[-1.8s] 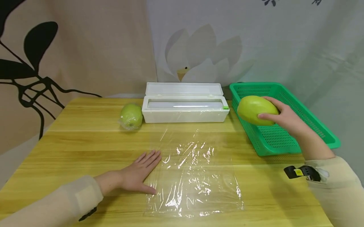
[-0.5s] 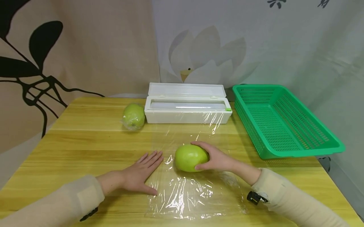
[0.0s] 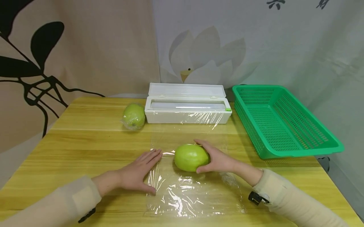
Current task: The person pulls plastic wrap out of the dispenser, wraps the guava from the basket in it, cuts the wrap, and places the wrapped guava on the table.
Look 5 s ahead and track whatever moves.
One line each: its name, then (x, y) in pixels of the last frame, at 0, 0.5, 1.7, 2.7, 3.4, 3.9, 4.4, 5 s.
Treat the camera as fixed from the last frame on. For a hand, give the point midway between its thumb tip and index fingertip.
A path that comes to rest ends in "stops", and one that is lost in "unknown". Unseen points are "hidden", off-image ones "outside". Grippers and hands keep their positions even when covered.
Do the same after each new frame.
green guava: (192, 158) (188, 155) (188, 155) (188, 155) (188, 155) (188, 155) (183, 145) (184, 141)
clear plastic wrap sheet: (194, 173) (191, 168) (191, 162) (193, 150) (193, 143) (192, 143) (190, 144) (191, 140)
left hand: (157, 172) (150, 179) (146, 196) (149, 156) (154, 133) (154, 136) unknown
right hand: (192, 154) (225, 193) (239, 201) (240, 166) (230, 138) (221, 130) (196, 148) (195, 144)

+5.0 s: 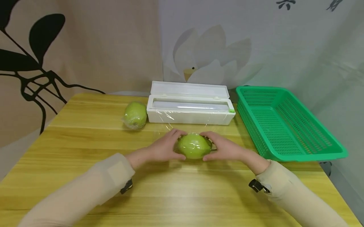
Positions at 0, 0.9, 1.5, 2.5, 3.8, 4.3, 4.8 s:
green guava: (194, 146) (194, 134) (194, 128) (196, 127) stops
clear plastic wrap sheet: (194, 141) (194, 134) (194, 129) (195, 128) stops
left hand: (183, 145) (182, 133) (183, 127) (183, 124) (180, 121) (182, 126) (181, 124)
right hand: (198, 146) (199, 135) (201, 129) (204, 126) (202, 124) (199, 128) (203, 126)

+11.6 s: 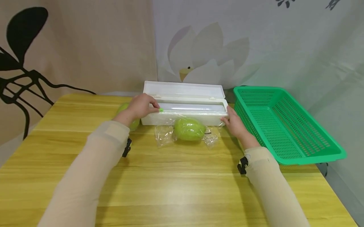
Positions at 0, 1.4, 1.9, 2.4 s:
small green slide cutter: (161, 110) (145, 109) hidden hidden
left hand: (155, 110) (145, 110) (152, 113) (151, 113)
right hand: (221, 111) (221, 111) (219, 118) (221, 118)

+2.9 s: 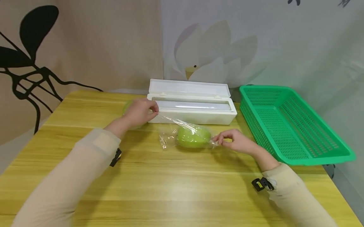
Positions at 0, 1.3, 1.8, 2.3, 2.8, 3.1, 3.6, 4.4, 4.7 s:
clear plastic wrap sheet: hidden (186, 137) (188, 137) (188, 136) (195, 133) (194, 134) (194, 135) stops

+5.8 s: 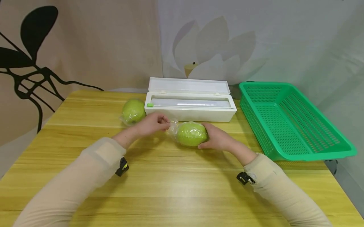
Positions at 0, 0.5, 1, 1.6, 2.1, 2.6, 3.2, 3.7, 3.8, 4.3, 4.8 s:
green guava: (192, 134) (191, 134) (189, 134) (190, 133) (192, 139) (193, 142) (190, 141) (186, 138) (186, 136) (168, 116) (135, 102)
clear plastic wrap sheet: (189, 132) (190, 134) (189, 133) (190, 133) (192, 139) (193, 142) (190, 140) (186, 138) (186, 135) (168, 116) (135, 101)
left hand: (167, 126) (175, 124) (178, 135) (186, 133) (187, 137) (184, 135) (183, 128) (177, 129) (176, 127) (158, 108) (128, 95)
right hand: (195, 135) (194, 136) (193, 135) (191, 134) (192, 138) (197, 128) (197, 140) (191, 133) (191, 131) (174, 112) (145, 100)

